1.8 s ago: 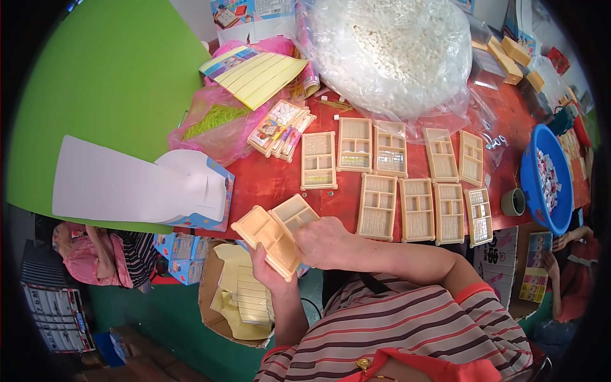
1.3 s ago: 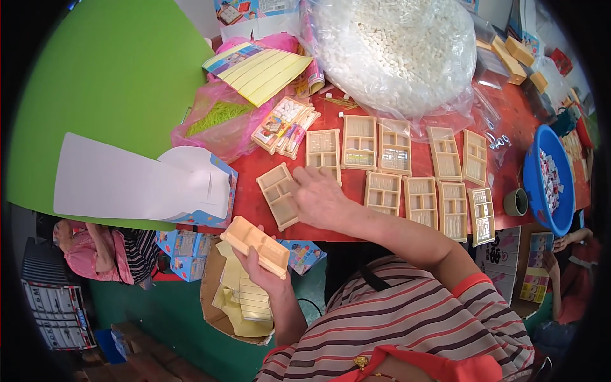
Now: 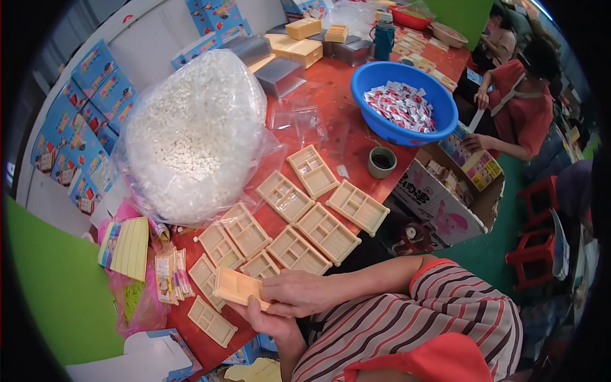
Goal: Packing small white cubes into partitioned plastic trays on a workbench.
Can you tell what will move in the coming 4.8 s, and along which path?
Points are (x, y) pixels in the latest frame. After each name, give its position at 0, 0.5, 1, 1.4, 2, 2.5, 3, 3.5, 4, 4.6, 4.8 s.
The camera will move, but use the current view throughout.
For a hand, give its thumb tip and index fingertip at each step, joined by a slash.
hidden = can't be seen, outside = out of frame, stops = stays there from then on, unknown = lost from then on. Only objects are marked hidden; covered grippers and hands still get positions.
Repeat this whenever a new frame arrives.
beige partitioned tray: (358, 207) (358, 207) (358, 207) (358, 207) (358, 207) (358, 207) (344, 204) (340, 196) (349, 202) stops
beige partitioned tray: hidden (297, 247) (320, 163) (326, 148) (340, 150) (328, 150) (337, 154) stops
beige partitioned tray: hidden hidden hidden hidden hidden hidden hidden hidden hidden (305, 216) (304, 202)
beige partitioned tray: (241, 288) (279, 246) (290, 208) (293, 211) (287, 228) (290, 233) (287, 237) (301, 241) (298, 234) (300, 223) (291, 210)
left hand: (247, 302)/(226, 279) (275, 253)/(266, 229) (278, 201)/(284, 185) (280, 206)/(290, 191) (272, 224)/(284, 203) (275, 229)/(287, 208) (270, 233)/(283, 208) (286, 237)/(294, 216) (308, 242)/(284, 221) (305, 227)/(283, 201) (295, 217)/(277, 189)
right hand: (272, 312)/(279, 302) (300, 259)/(309, 259) (331, 183)/(334, 182) (334, 165)/(339, 167) (338, 170)/(341, 168) (332, 167)/(334, 165) (345, 201)/(344, 188) (340, 207)/(338, 193) (320, 262)/(326, 255) (313, 228)/(320, 232) (311, 209)/(316, 213)

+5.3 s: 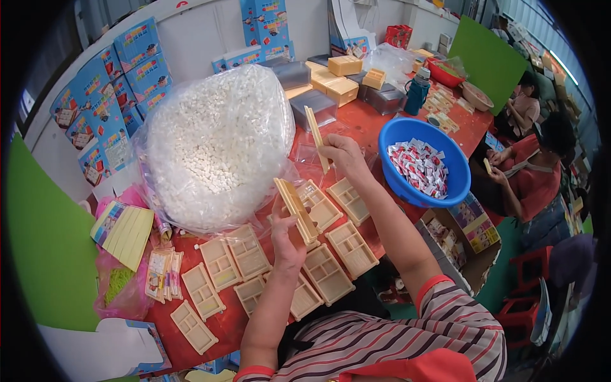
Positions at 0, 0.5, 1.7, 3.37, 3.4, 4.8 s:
green cup: (391, 217) (391, 217) (391, 217) (391, 217) (391, 217) (424, 222)
beige partitioned tray: (316, 139) (321, 129) hidden (345, 129) stops
beige partitioned tray: (300, 210) (287, 213) (297, 219) (373, 178) stops
beige partitioned tray: (293, 212) (284, 212) (283, 204) (317, 146) (332, 135) (332, 135)
left hand: (295, 216)/(284, 190) (288, 223)/(273, 194) (286, 224)/(280, 212) (279, 226)/(271, 205) (285, 227)/(279, 206) (396, 253)/(394, 212)
right hand: (322, 151)/(324, 156) (312, 157)/(317, 154) (292, 212)/(295, 213) (334, 167)/(324, 135) (337, 164)/(328, 132) (409, 247)/(432, 200)

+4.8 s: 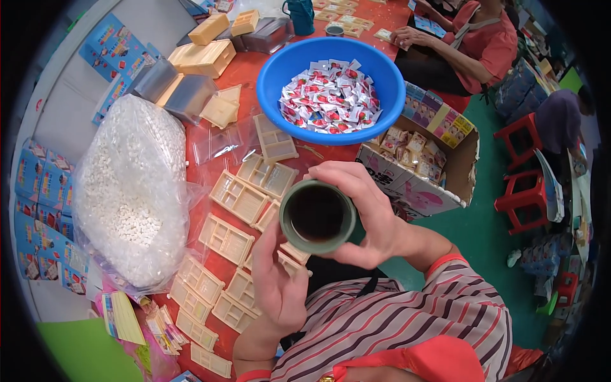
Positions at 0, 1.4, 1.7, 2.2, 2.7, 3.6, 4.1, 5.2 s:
green cup: (317, 216) outside outside (297, 223) (319, 182) (319, 173) stops
beige partitioned tray: (274, 271) (274, 271) (274, 271) (274, 271) (274, 271) (274, 271) (274, 271) (257, 276)
beige partitioned tray: (272, 224) (272, 224) (272, 224) (272, 224) (272, 224) (272, 224) (272, 224) (263, 244)
beige partitioned tray: (267, 177) (267, 177) (267, 177) (267, 177) (267, 177) (277, 177) (274, 164) (274, 164)
left hand: (298, 266)/(272, 216) outside outside (316, 297)/(303, 267) (336, 294)/(337, 270) (278, 164)/(277, 151) (250, 170)/(244, 150) (281, 299)/(249, 283)
right hand: (321, 243)/(320, 171) outside outside (308, 254)/(293, 185) (320, 206)/(323, 158) (333, 197)/(345, 151) (342, 218)/(339, 185) (275, 261)/(253, 252)

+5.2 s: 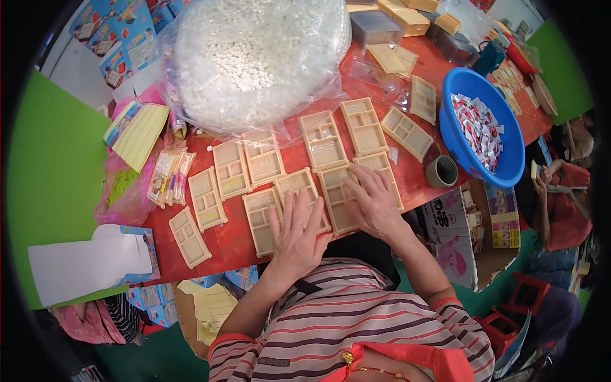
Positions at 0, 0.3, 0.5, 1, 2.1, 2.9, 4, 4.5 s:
beige partitioned tray: (207, 199) (207, 199) (207, 199) (207, 199) (207, 199) (201, 180) (192, 207) (192, 207)
beige partitioned tray: (231, 168) (231, 168) (231, 168) (231, 168) (231, 168) (231, 168) (238, 167) (198, 164)
beige partitioned tray: (323, 140) (321, 135) (318, 135) (305, 134) (306, 143) stops
beige partitioned tray: (263, 222) (268, 219) (275, 229) (275, 230) (261, 208) (263, 222) stops
beige partitioned tray: (382, 179) (372, 189) stops
left hand: (327, 236)/(319, 199) (292, 222)/(276, 190) (290, 206)/(275, 179) (294, 189)/(289, 169) (277, 229)/(261, 207) (222, 179)/(216, 173) (218, 154)/(216, 156) (184, 157)/(185, 145)
right hand: (354, 201)/(349, 178) (319, 177)/(314, 163) (319, 168)/(317, 159) (312, 158)/(305, 155) (304, 203)/(295, 192) (260, 88)/(252, 78) (259, 83)/(253, 77) (257, 67)/(256, 62)

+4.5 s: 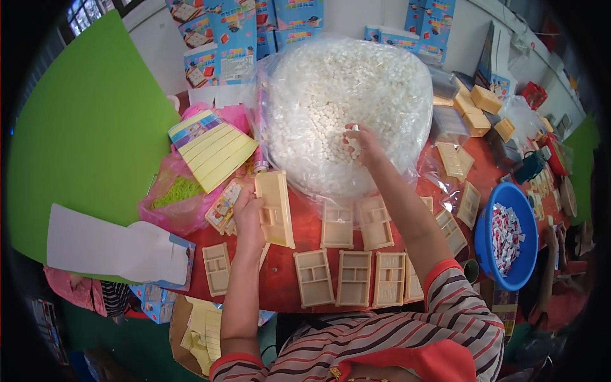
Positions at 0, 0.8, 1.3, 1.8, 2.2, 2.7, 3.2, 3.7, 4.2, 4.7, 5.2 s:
beige partitioned tray: (274, 208) (346, 167) (338, 170) (340, 173) (338, 168) (331, 188) (331, 205) (336, 214) (338, 221) (326, 227) (330, 260)
handful of small white cubes: (353, 134) (351, 128) (339, 154) (335, 156) (335, 152) (326, 169) (326, 183) (331, 193) (332, 201) (322, 213) (320, 241)
left hand: (264, 197)/(267, 186) (340, 151)/(339, 142) (328, 160)/(331, 151) (331, 157)/(331, 149) (327, 160)/(328, 150) (318, 178)/(320, 166) (317, 194)/(317, 180) (322, 203)/(319, 187) (322, 210)/(321, 194) (315, 224)/(312, 208) (318, 250)/(314, 232)
right hand: (346, 133)/(345, 126) (347, 115)/(346, 109) (356, 132)/(360, 119) (346, 161)/(343, 152) (365, 143)/(361, 135) (343, 180)/(342, 176) (344, 207)/(345, 203) (350, 215)/(354, 213) (363, 188)/(361, 179) (328, 244)/(327, 242) (328, 231)/(327, 229)

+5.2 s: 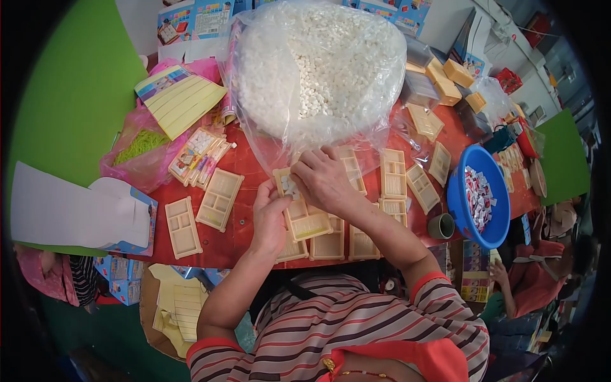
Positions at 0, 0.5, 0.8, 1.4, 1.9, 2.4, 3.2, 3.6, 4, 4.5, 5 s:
large clear bag of white cubes: (317, 74) (317, 74) (319, 70) (320, 69) (322, 66) (327, 53) (329, 49) (333, 44) (330, 49) (327, 45) (333, 53)
beige partitioned tray: (302, 205) (263, 212) (260, 184) (262, 169) (266, 165) (270, 161) stops
handful of small white cubes: (289, 185) (257, 195) (259, 166) (264, 154) (265, 153) (266, 150) (266, 150) hidden hidden hidden hidden
left hand: (288, 196)/(282, 178) (249, 206)/(246, 190) (247, 176)/(246, 161) (251, 160)/(243, 146) (288, 162)/(279, 133) (291, 121)/(295, 116) (279, 13)/(278, 14) (305, 97)/(297, 66) (311, 111)/(303, 90) (317, 100)/(308, 78) (301, 126)/(305, 105)
right hand: (298, 175)/(298, 172) (287, 169)/(280, 163) (314, 120)/(310, 105) (316, 114)/(312, 99) (321, 113)/(315, 105) (344, 136)/(338, 117) (369, 36)/(370, 37) (371, 52)/(371, 51) (339, 117)/(333, 91) (341, 101)/(333, 75) (347, 120)/(341, 101)

